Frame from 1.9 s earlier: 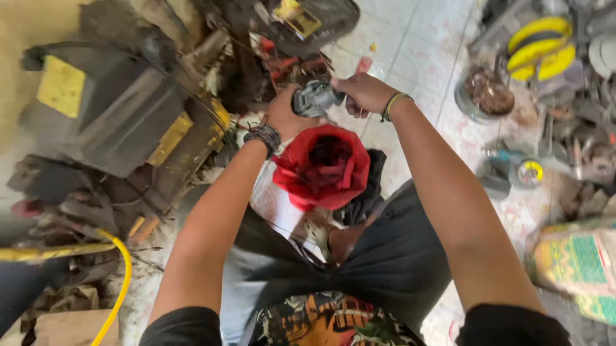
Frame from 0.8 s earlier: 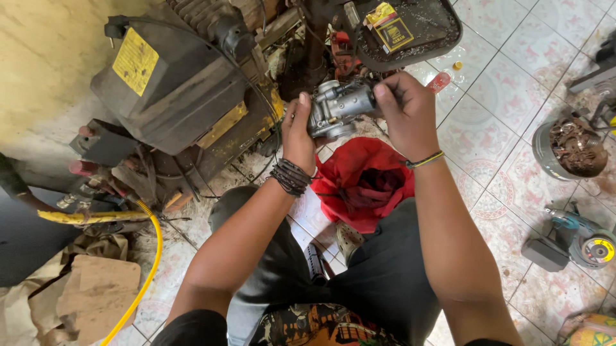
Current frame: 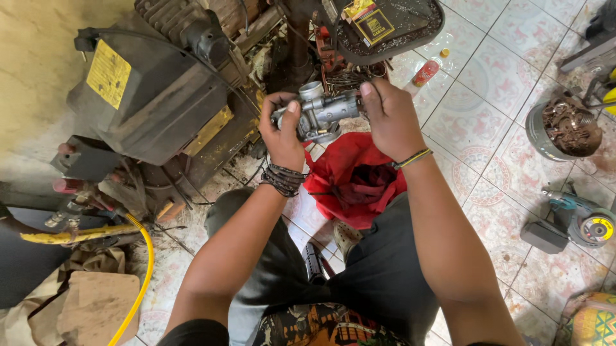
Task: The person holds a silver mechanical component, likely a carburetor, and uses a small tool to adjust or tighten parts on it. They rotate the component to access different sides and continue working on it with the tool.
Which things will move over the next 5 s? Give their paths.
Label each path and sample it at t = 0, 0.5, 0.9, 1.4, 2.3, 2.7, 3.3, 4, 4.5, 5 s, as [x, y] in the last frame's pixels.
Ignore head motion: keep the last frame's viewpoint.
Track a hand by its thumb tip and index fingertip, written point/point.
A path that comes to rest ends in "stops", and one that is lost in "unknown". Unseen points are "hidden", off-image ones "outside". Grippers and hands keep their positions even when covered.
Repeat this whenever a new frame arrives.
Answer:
left hand: [294, 101]/[293, 96] [293, 98]/[292, 95] [294, 96]/[292, 95] [301, 95]/[296, 96] [302, 96]/[298, 96] [302, 96]/[298, 96] [299, 95]/[298, 96] [304, 93]/[299, 92] [304, 97]/[299, 96] [306, 99]/[300, 96]
right hand: [368, 85]/[367, 107] [374, 80]/[363, 95] [364, 94]/[358, 96] [365, 94]/[363, 111] [367, 90]/[363, 107] [365, 95]/[363, 111] [366, 91]/[363, 111] [365, 97]/[362, 98] [363, 103]/[359, 106] [363, 102]/[355, 106]

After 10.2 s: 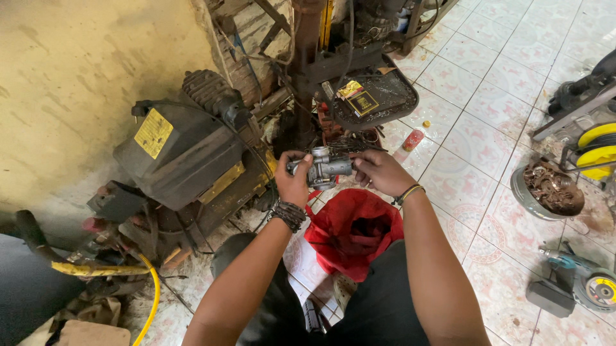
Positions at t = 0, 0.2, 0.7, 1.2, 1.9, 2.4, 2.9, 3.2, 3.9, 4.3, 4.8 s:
silver carburetor: [323, 168] [323, 168] [324, 168] [325, 169] [325, 168] [324, 169] [317, 167] [304, 164] [303, 219] [307, 224] [333, 223]
red cloth bag: [353, 233] [353, 233] [353, 233] [353, 233] [353, 233] [353, 233] [353, 233] [353, 233] [363, 234] [373, 238] [356, 244]
left hand: [310, 155]/[305, 155] [310, 156]/[305, 155] [310, 155]/[304, 155] [311, 156]/[305, 155] [311, 155]/[305, 155] [310, 155]/[305, 155] [299, 154]/[295, 155] [284, 152]/[283, 157] [290, 207]/[288, 213] [292, 213]/[294, 220] [328, 208]/[321, 213]
right hand: [357, 162]/[352, 163] [357, 164]/[353, 163] [359, 160]/[351, 161] [357, 158]/[351, 165] [355, 160]/[352, 166] [355, 170]/[354, 163] [364, 163]/[363, 160] [367, 172]/[363, 168] [334, 208]/[338, 209] [344, 218]/[346, 220] [371, 202]/[370, 205]

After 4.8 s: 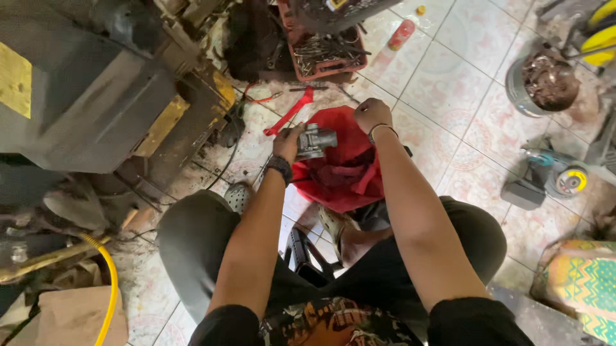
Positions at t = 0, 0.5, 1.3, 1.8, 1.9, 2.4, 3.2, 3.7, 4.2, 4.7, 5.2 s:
silver carburetor: [313, 141] [346, 155] [349, 153] [326, 159] stops
small dark metal tool: hidden [380, 123] [376, 115] [337, 69] [318, 75] [294, 96] [297, 97] [299, 93] [297, 99] [295, 105] [289, 108]
red cloth bag: [342, 161] [337, 146] stops
left hand: [305, 124]/[298, 128] [342, 137]/[332, 139] [341, 127]/[334, 122] [325, 80]/[327, 63] [306, 98]/[307, 79] [287, 104]/[289, 89] [290, 102]/[292, 89] [292, 103]/[294, 91] [291, 106]/[294, 94] [294, 108]/[292, 99] [270, 112]/[284, 111]
right hand: [359, 110]/[357, 113] [373, 125]/[373, 121] [367, 118]/[366, 114] [348, 60]/[345, 47] [337, 76]/[337, 56] [301, 98]/[303, 75] [305, 89]/[303, 90] [308, 81]/[303, 93] [303, 88]/[304, 99] [303, 91]/[298, 103] [300, 90]/[296, 112]

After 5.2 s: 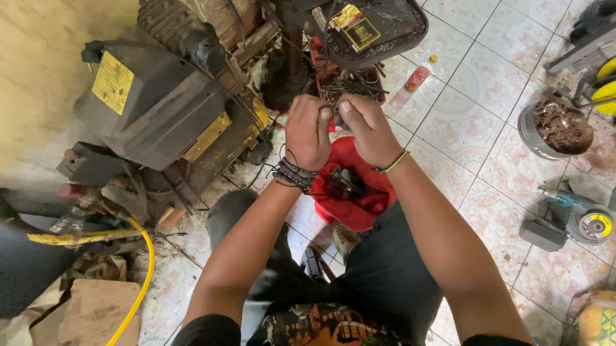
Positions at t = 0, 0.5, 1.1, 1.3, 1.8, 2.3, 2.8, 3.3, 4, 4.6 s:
silver carburetor: [346, 183] [346, 183] [346, 183] [346, 183] [347, 173] [344, 159] [334, 114] [312, 126] [312, 117] [316, 117]
small dark metal tool: [335, 112] [336, 113] [364, 126] hidden hidden hidden [378, 84] [351, 106] [347, 102] [353, 107]
left hand: [325, 109]/[332, 113] [325, 111]/[333, 116] [351, 139]/[344, 136] [346, 171]/[338, 156] [346, 166]/[332, 161] [342, 159]/[327, 146] [320, 107]/[315, 93] [302, 126]/[294, 110] [294, 118]/[289, 107] [298, 120]/[291, 110]
right hand: [343, 102]/[336, 121] [344, 103]/[339, 116] [365, 135]/[361, 140] [370, 159]/[373, 164] [357, 173]/[358, 178] [370, 156]/[372, 163] [383, 84]/[380, 84] [358, 101]/[357, 93] [353, 101]/[352, 94] [355, 110]/[357, 99]

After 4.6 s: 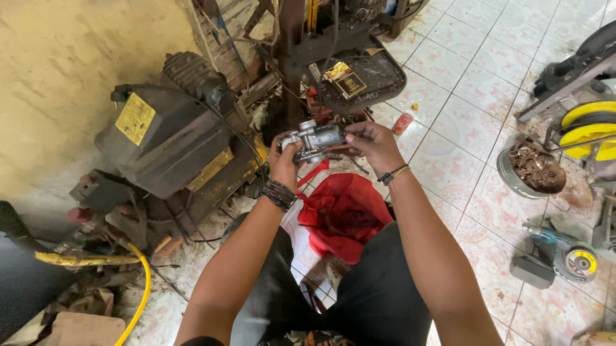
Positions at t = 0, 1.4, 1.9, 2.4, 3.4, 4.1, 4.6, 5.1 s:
silver carburetor: [314, 140] [319, 148] stops
small dark metal tool: [346, 136] [349, 144] [351, 145] [348, 144] [349, 145] [353, 143] [353, 146] [350, 147]
right hand: [347, 138]/[348, 129] [353, 134]/[353, 152] [352, 134]/[353, 149] [349, 140]/[350, 150] [349, 136]/[349, 155] [341, 154]/[340, 134] [349, 154]/[348, 134] [349, 150]/[349, 147]

